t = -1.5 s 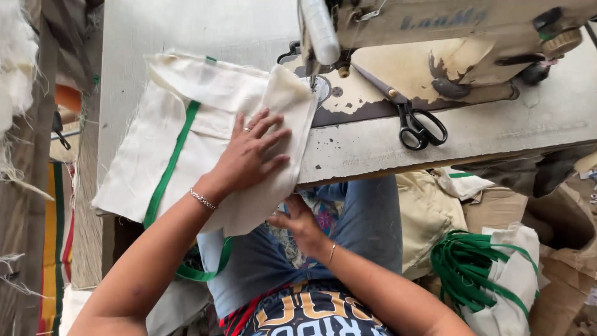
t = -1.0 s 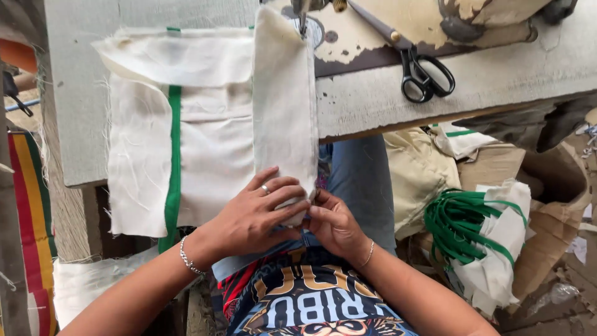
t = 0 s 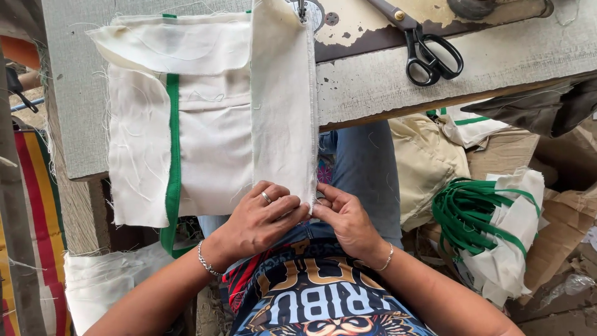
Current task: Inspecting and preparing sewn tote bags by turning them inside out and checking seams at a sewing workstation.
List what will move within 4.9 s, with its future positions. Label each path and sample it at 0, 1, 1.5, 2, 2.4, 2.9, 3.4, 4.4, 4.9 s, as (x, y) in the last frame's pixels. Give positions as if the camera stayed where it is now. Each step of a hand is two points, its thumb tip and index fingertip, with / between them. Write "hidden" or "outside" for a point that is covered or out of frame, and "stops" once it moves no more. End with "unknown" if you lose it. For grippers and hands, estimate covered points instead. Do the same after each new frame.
white gusseted tote bag piece with pocket and green handle: (211, 119) (211, 124) (223, 130) (213, 81) (201, 28) outside outside outside outside
left hand: (307, 219)/(306, 213) (273, 129)/(278, 88) (289, 136)/(285, 92) (277, 93)/(275, 49) (268, 29)/outside (307, 63)/(311, 56) (290, 60)/(301, 31) (289, 39)/(296, 10) (286, 31)/outside
right hand: (311, 209)/(307, 182) (318, 218)/(312, 213) (349, 210)/(340, 209) (334, 152)/(329, 157) (316, 88)/(313, 91) (302, 42)/(299, 40) (304, 55)/(306, 29) outside (478, 14)/outside

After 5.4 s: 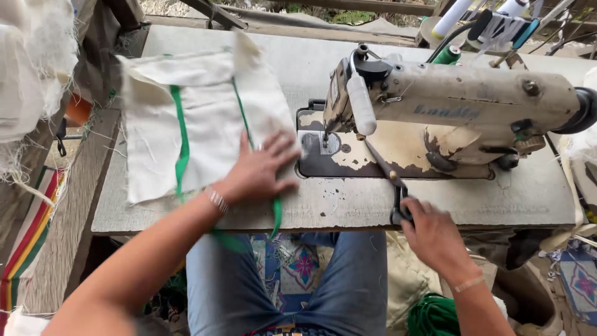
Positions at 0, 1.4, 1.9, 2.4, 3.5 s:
white gusseted tote bag piece with pocket and green handle: (205, 121) hidden hidden hidden (210, 154)
black-handled scissors: (398, 187) (394, 210) (392, 157) (403, 172) (403, 172)
right hand: (402, 225)/(404, 207) (394, 238)/(396, 218) (388, 176)/(385, 174) (326, 241)/(324, 246) (316, 190)/(308, 183)

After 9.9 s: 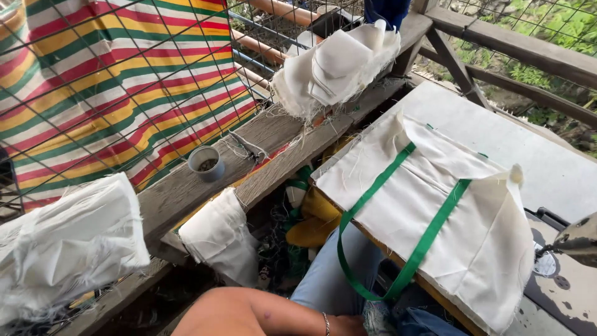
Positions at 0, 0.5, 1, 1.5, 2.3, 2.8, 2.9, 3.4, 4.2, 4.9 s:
flat white tote panel with green handle: hidden hidden outside outside outside (431, 278) (412, 251) (379, 231) (390, 226) (398, 233)

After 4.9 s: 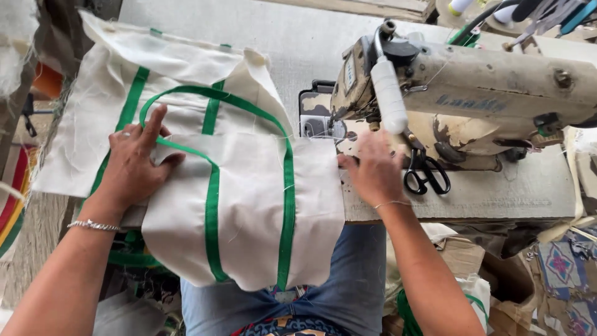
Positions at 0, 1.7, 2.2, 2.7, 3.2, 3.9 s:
white gusseted tote bag piece with pocket and green handle: (168, 107) hidden hidden (114, 237) (218, 247) (242, 224)
flat white tote panel with green handle: (247, 205) (258, 204) (266, 227) stops
right hand: (336, 160)/(355, 134) (321, 175)/(327, 150) (307, 212)/(329, 168) (261, 264)/(267, 236) (331, 218)/(328, 244) (356, 289)/(351, 268)

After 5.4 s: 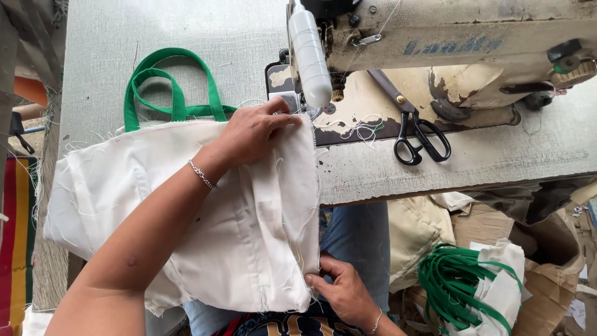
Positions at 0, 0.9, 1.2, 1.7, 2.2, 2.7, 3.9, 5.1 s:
white gusseted tote bag piece with pocket and green handle: (196, 210) (194, 205) (192, 198) (209, 177) (211, 191) (214, 197) (191, 189) (188, 90)
flat white tote panel with green handle: (201, 201) (196, 195) (199, 188) (221, 171) (225, 188) (224, 195) (201, 182) (178, 74)
left hand: (287, 126)/(300, 123) (282, 118)/(301, 112) (284, 112)/(296, 111) (300, 270)/(323, 267) (312, 279)/(310, 285) (306, 285)/(314, 281) (278, 211)/(282, 181) (292, 169)/(303, 151)
right hand: (305, 275)/(300, 270) (313, 260)/(325, 275) (314, 248)/(324, 265) (326, 253)/(317, 253) (318, 268)/(319, 253) (329, 273)/(321, 271) (320, 284)/(317, 284) (306, 149)/(305, 153)

